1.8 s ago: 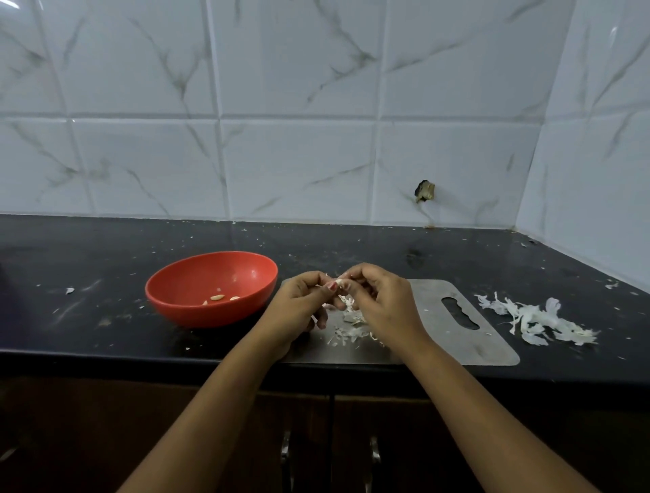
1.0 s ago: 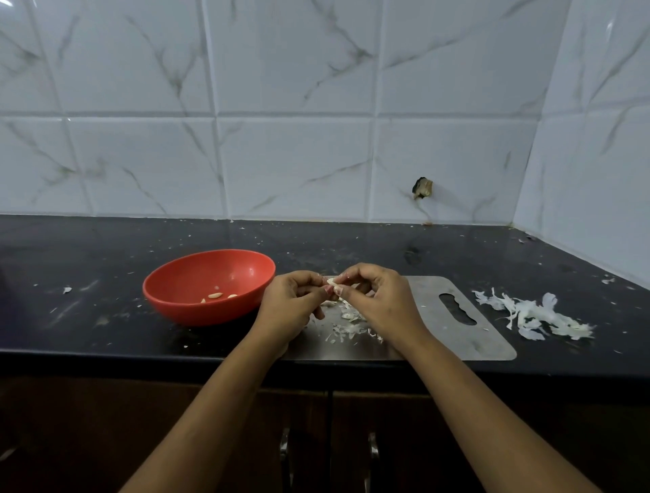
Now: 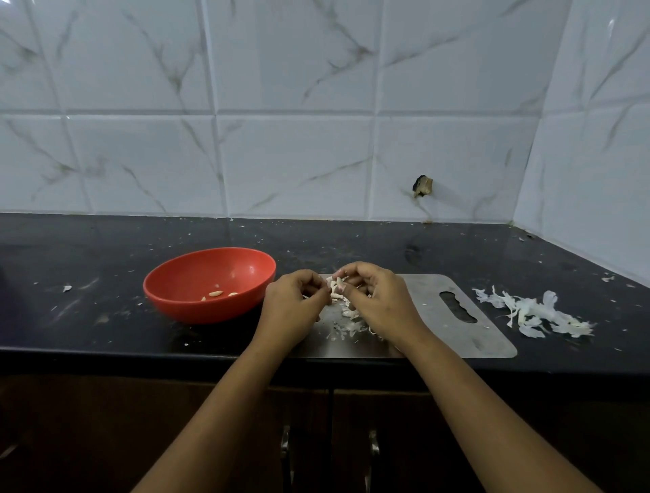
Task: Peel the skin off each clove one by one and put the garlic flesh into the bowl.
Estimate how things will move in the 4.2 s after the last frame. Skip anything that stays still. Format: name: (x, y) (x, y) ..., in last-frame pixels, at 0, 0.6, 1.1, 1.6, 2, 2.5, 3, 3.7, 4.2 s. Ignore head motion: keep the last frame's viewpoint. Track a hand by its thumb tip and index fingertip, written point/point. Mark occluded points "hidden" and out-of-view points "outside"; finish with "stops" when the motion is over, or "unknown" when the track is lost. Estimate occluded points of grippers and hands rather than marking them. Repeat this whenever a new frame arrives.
small garlic clove: (336, 284) (347, 278) (342, 281) (343, 278) (340, 281) (342, 277) (332, 278) (291, 255) hidden
left hand: (326, 288)/(329, 293) (330, 297)/(329, 293) (335, 283)/(352, 275) (338, 280)/(347, 276) (341, 284)/(347, 281) (341, 275)/(344, 276) (332, 279)/(336, 271) (292, 255)/(279, 249) (227, 276)/(246, 255)
right hand: (339, 283)/(334, 278) (343, 282)/(343, 278) (339, 285)/(344, 282) (341, 280)/(347, 285) (348, 282)/(347, 287) (346, 277)/(345, 278) (351, 281)/(350, 280) (350, 277)/(343, 278) (361, 278)/(342, 279)

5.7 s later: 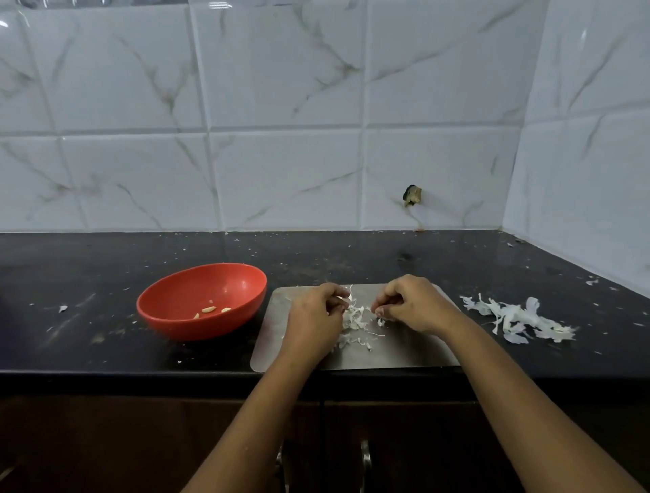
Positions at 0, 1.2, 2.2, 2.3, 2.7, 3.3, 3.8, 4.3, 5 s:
left hand: (338, 306)/(349, 297) (339, 308)/(347, 297) (345, 297)/(350, 304) (342, 298)/(349, 302) (335, 297)/(338, 310) (339, 306)/(339, 314) (347, 297)/(355, 303) (348, 299)/(345, 294) (346, 287)/(340, 288)
right hand: (376, 310)/(371, 311) (382, 311)/(371, 316) (346, 292)/(342, 290) (345, 295)/(340, 291) (343, 299)/(334, 293) (349, 296)/(336, 292) (349, 293)/(345, 295) (348, 295)/(339, 292) (340, 285)/(336, 283)

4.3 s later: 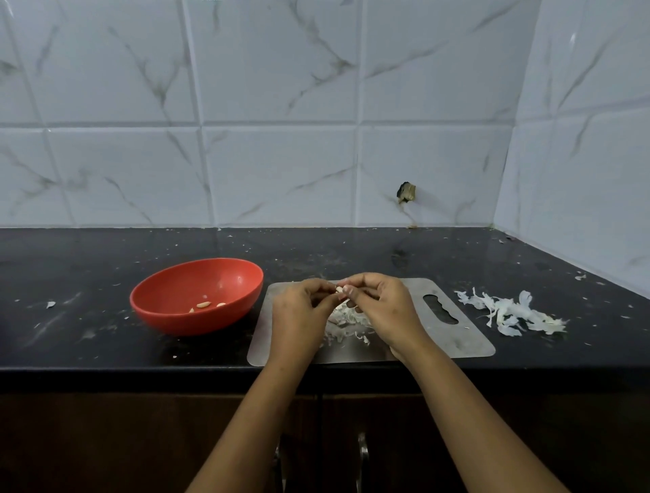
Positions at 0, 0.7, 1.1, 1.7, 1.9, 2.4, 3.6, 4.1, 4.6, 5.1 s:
small garlic clove: (340, 290) (336, 279) (332, 280) (336, 277) (330, 276) (342, 277) (334, 281) (328, 277) (330, 283) (334, 290)
left hand: (345, 293)/(342, 288) (343, 281)/(337, 282) (333, 285)/(333, 281) (334, 282)/(338, 277) (328, 278)/(335, 270) (339, 274)/(342, 273) (325, 275)/(330, 287) (321, 275)/(325, 280) (331, 287)/(328, 286) (329, 291)/(329, 287)
right hand: (345, 289)/(336, 286) (337, 280)/(333, 278) (336, 277)/(333, 280) (348, 273)/(347, 281) (345, 285)/(343, 282) (341, 279)/(334, 291) (339, 284)/(339, 292) (347, 282)/(343, 294) (347, 294)/(340, 294) (335, 291)/(335, 288)

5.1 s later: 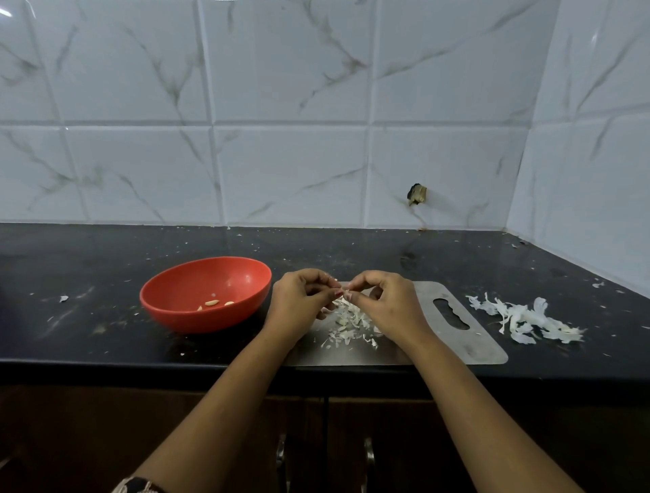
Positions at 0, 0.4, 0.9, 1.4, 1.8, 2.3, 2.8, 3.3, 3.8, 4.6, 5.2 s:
right hand: (343, 292)/(343, 289) (347, 292)/(344, 292) (349, 292)/(342, 291) (364, 282)/(351, 294) (352, 290)/(348, 289) (343, 291)/(338, 281) (344, 285)/(345, 277) (347, 284)/(351, 272) (347, 288)/(344, 281) (352, 281)/(348, 271) (345, 282)/(351, 273)

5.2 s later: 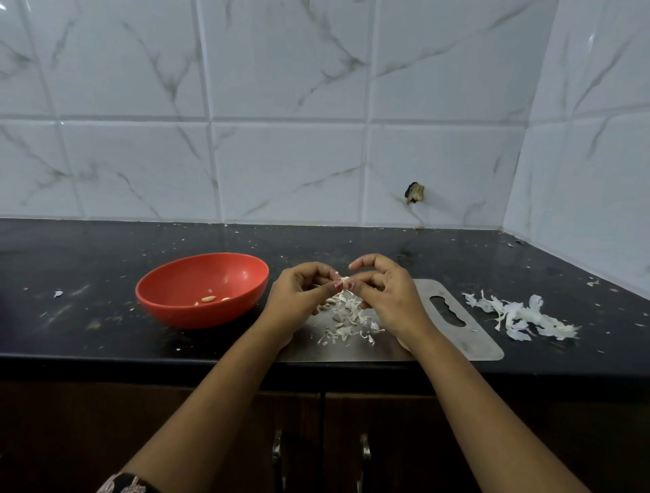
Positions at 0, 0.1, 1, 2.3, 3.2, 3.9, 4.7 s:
left hand: (342, 284)/(341, 282) (342, 286)/(339, 284) (340, 284)/(339, 282) (339, 292)/(343, 295) (340, 293)/(343, 296) (340, 290)/(344, 298) (336, 289)/(339, 297)
right hand: (342, 279)/(349, 270) (342, 281)/(342, 275) (347, 280)/(345, 274) (342, 289)/(341, 284) stops

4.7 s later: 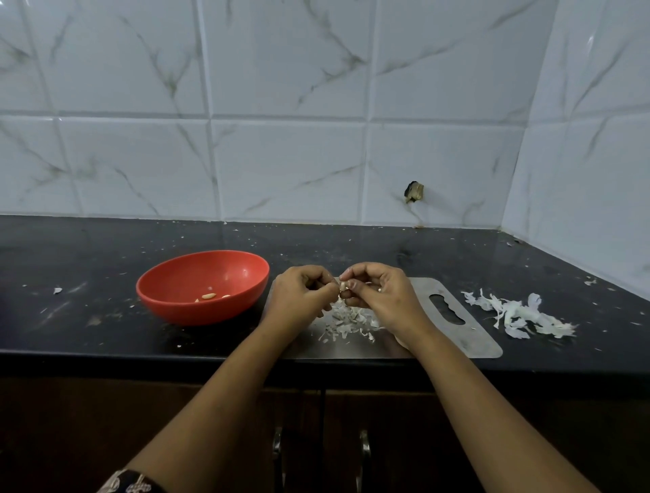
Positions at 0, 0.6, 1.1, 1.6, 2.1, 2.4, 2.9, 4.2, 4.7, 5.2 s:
small garlic clove: (343, 286) (347, 282) (349, 276) (345, 283) (342, 285) (337, 284) (271, 250) hidden hidden hidden
left hand: (336, 287)/(339, 294) (343, 288)/(335, 296) (328, 293)/(338, 281) (342, 283)/(334, 232) (340, 283)/(332, 249) (338, 279)/(323, 248) (267, 250)/(249, 211) (294, 293)/(309, 267) (295, 289)/(310, 262) (327, 300)/(344, 279)
right hand: (347, 283)/(340, 280) (343, 284)/(341, 274) (351, 278)/(347, 272) (347, 281)/(343, 279) (346, 283)/(343, 284) (362, 270)/(356, 276) (358, 283)/(348, 256) (347, 294)/(331, 287) (365, 271)/(362, 269) (364, 285)/(360, 283)

